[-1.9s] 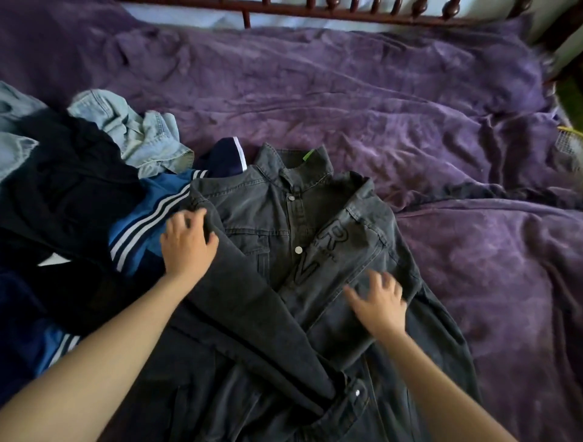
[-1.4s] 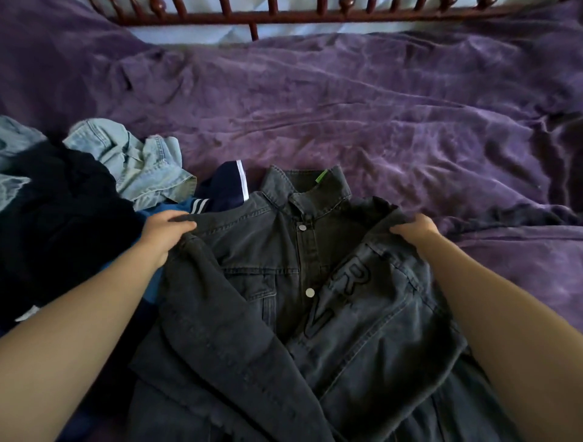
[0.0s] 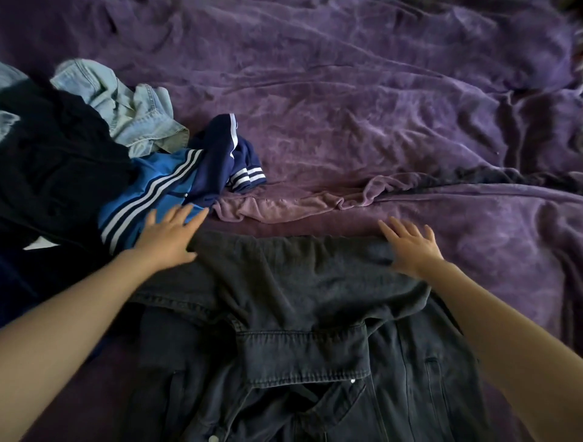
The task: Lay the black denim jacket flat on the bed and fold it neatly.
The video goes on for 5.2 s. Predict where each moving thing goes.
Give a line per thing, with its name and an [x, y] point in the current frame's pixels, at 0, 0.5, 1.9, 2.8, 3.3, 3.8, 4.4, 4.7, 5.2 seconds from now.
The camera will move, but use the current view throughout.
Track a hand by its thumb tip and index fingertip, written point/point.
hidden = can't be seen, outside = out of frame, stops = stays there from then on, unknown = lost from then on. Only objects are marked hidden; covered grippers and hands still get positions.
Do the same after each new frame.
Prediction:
black denim jacket: [301, 337] [305, 325] [303, 403] [315, 423] [308, 398] [301, 397] [308, 414] [227, 427] outside
left hand: [196, 254]/[203, 209] [181, 204]/[178, 191] outside outside/[181, 392] outside/[148, 398] outside/[109, 428] outside/[272, 407] [206, 427]/[223, 409] [135, 382]/[129, 354]
right hand: [392, 261]/[382, 218] [438, 233]/[433, 214] outside [457, 422]/[474, 401] [457, 432]/[474, 426] [452, 429]/[467, 425] outside/[465, 436] outside/[216, 426] outside

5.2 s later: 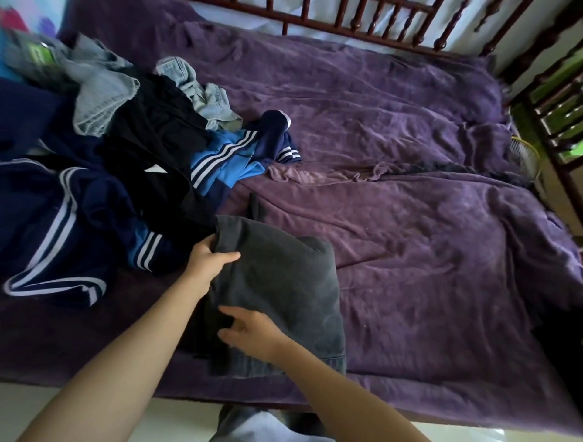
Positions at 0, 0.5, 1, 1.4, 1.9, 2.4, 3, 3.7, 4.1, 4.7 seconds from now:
black denim jacket: [273, 296] [257, 293] [257, 293] [257, 293] [257, 293] [257, 293] [262, 267] [381, 227] outside [495, 232]
left hand: [238, 254]/[232, 238] [254, 281]/[243, 250] [248, 282]/[236, 257] [245, 276]/[237, 252] [223, 398]/[233, 347] [225, 375]/[233, 324] [223, 345]/[243, 301] [400, 197]/[427, 187] outside [515, 223]/[532, 202]
right hand: [219, 333]/[219, 307] [266, 285]/[273, 253] [259, 286]/[266, 268] [263, 285]/[265, 255] [284, 401]/[277, 352] [284, 357]/[266, 319] [303, 329]/[291, 313] [435, 255]/[446, 213] outside [571, 273]/[572, 271]

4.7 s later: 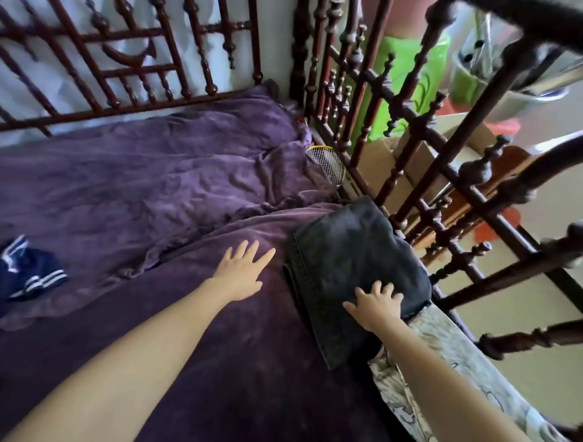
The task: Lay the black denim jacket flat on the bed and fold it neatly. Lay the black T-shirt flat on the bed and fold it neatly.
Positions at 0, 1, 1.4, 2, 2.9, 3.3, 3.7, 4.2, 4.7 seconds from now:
right hand: [343, 300]/[357, 288] outside outside outside outside outside outside outside unknown

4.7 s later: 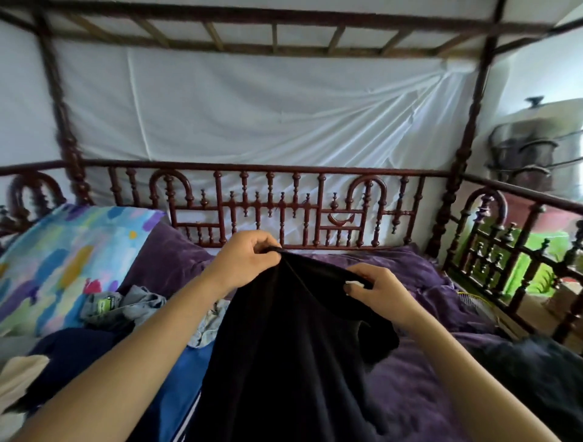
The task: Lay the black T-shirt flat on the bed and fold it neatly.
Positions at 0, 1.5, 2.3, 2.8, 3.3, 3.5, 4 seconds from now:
black T-shirt: [291, 351] [253, 336] [297, 412] [296, 416] [299, 404] [294, 413] [294, 406]
left hand: [277, 256]/[284, 258] [173, 221]/[179, 202] [222, 295]/[218, 301] [252, 316]/[248, 323] [238, 407]/[221, 380] outside outside
right hand: [344, 286]/[340, 282] [368, 223]/[369, 224] [380, 310]/[386, 318] [370, 342]/[376, 350] [363, 422]/[374, 405] outside outside

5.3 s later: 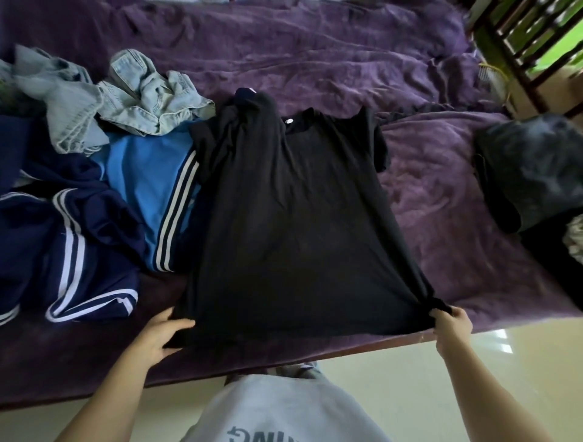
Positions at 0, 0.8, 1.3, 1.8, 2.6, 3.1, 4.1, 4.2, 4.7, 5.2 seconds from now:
black T-shirt: [296, 228] [315, 215] [310, 193] [300, 193] [297, 186] [287, 201] [280, 191] [278, 185] [298, 159] [307, 151]
left hand: [195, 324]/[193, 311] [299, 206]/[280, 196] [290, 175]/[280, 172] [307, 184]/[297, 183] [333, 168]/[332, 165] [320, 189]/[304, 186] [199, 153]/[194, 169] [199, 146]/[195, 163] [253, 149]/[258, 128] [253, 151]/[240, 141]
right hand: [431, 317]/[431, 314] [395, 173]/[391, 178] [386, 156]/[389, 157] [346, 204]/[326, 187] [376, 205]/[371, 193] [345, 208]/[335, 187] [304, 191]/[302, 184] [306, 187]/[305, 178] [321, 187]/[320, 181] [339, 169]/[340, 164]

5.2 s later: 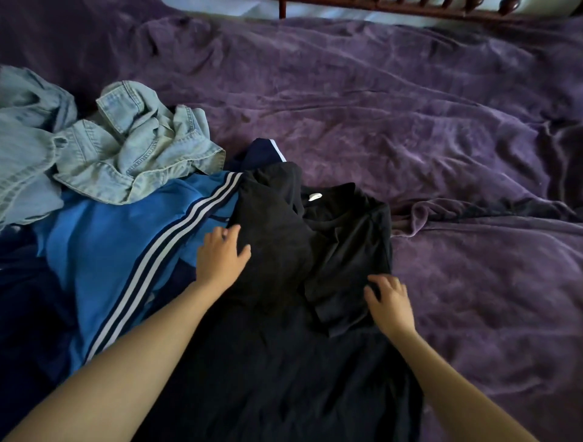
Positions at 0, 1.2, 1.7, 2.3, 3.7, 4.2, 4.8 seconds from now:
black T-shirt: [296, 319] [296, 319] [300, 332] outside outside outside hidden
left hand: [247, 242]/[235, 222] [172, 275]/[192, 272] [224, 235]/[236, 223] [165, 362]/[165, 350] outside outside outside
right hand: [367, 288]/[371, 276] [413, 327]/[398, 304] [386, 277]/[381, 243] [410, 410]/[410, 391] outside outside outside

